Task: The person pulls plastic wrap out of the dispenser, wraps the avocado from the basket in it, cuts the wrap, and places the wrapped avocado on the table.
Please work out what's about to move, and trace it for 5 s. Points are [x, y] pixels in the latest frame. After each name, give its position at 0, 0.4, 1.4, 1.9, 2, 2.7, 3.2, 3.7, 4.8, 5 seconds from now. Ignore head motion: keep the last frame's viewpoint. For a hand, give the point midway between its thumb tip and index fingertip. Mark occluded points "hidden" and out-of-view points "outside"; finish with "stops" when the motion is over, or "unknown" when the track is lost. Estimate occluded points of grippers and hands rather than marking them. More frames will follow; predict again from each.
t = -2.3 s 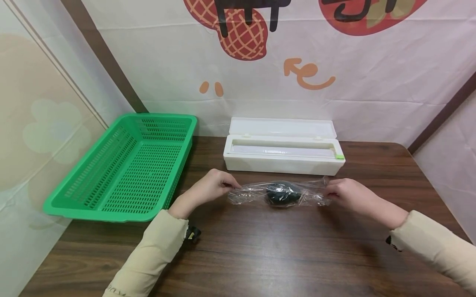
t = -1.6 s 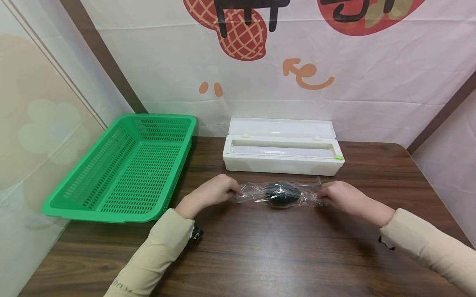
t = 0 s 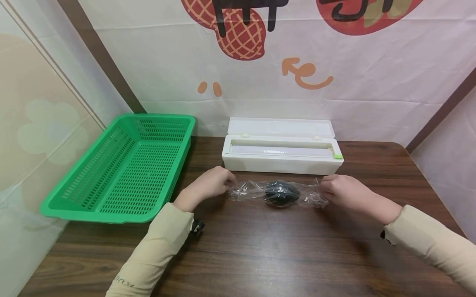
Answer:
dark green avocado: [282, 194] [282, 194] [281, 192] [280, 193] [280, 193] [278, 199] [280, 199] [279, 199] [284, 210] [283, 212]
sheet of clear plastic wrap: [278, 193] [278, 193] [278, 192] [278, 193] [274, 196] [268, 204] [270, 203] [271, 204] [280, 223] [280, 225]
left hand: [224, 186] [240, 182] [266, 186] [268, 189] [268, 189] [266, 195] [268, 193] [268, 196] [271, 210] [268, 211]
right hand: [311, 194] [296, 188] [277, 192] [276, 191] [276, 191] [273, 193] [285, 189] [280, 199] [281, 207] [279, 208]

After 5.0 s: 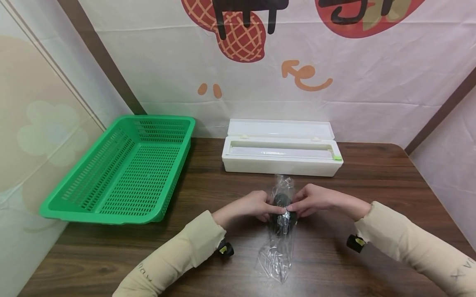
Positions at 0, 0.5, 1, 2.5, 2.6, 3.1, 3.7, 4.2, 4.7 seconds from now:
left hand: [268, 212] [267, 211] [264, 196] [266, 183] [266, 183] [267, 181] [270, 190] [269, 189] [271, 186]
right hand: [279, 209] [279, 207] [283, 193] [279, 187] [279, 186] [276, 188] [277, 188] [278, 186] [279, 183]

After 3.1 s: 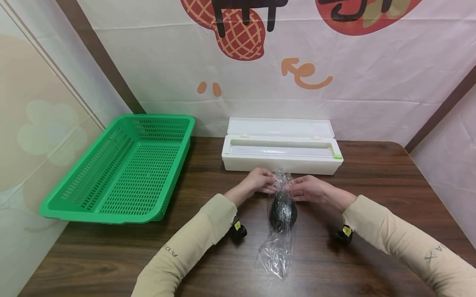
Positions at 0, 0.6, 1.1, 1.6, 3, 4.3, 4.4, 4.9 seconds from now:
left hand: [267, 180] [270, 189] [269, 187] [271, 185] [272, 198] [272, 203] stops
right hand: [276, 187] [277, 187] [278, 185] [279, 181] [280, 196] [281, 202] stops

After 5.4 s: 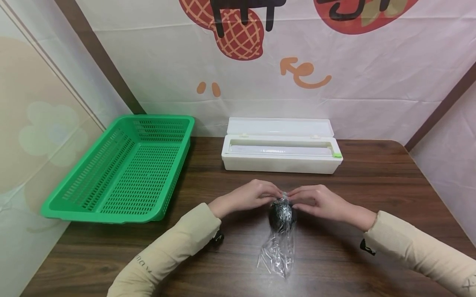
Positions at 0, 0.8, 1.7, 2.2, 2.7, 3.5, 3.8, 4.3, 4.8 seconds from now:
sheet of clear plastic wrap: [280, 231] [291, 231] [290, 220] [285, 218] [281, 216] stops
left hand: [269, 198] [270, 198] [270, 207] [271, 207] [268, 208] [269, 210] stops
right hand: [281, 204] [276, 207] [275, 205] [276, 204] [279, 208] [275, 215] [275, 216] [282, 201] [280, 213]

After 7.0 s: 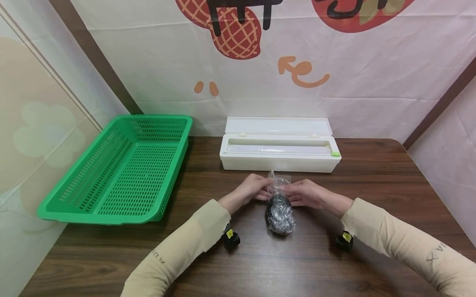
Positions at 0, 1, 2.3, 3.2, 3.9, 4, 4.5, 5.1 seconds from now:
left hand: [264, 184] [267, 185] [268, 192] [269, 190] [270, 194] [270, 195] [270, 207] [267, 201]
right hand: [273, 189] [274, 188] [275, 192] [275, 191] [275, 197] [275, 199] [276, 201] [275, 206]

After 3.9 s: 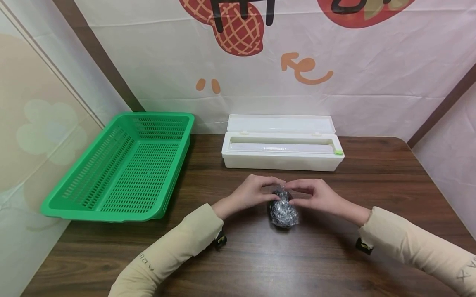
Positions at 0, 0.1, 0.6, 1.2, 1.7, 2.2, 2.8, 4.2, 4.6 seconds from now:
dark green avocado: [283, 209] [283, 209] [284, 209] [283, 206] [285, 206] [285, 203] [285, 200] [283, 188] [282, 195]
sheet of clear plastic wrap: [283, 209] [283, 209] [285, 209] [283, 206] [285, 206] [285, 202] [285, 199] [283, 187] [282, 195]
left hand: [272, 192] [272, 193] [272, 205] [270, 199] [271, 198] [270, 193] [269, 189] [267, 186] [266, 191]
right hand: [277, 196] [277, 198] [279, 200] [277, 204] [279, 207] [278, 202] [276, 198] [282, 181] [281, 189]

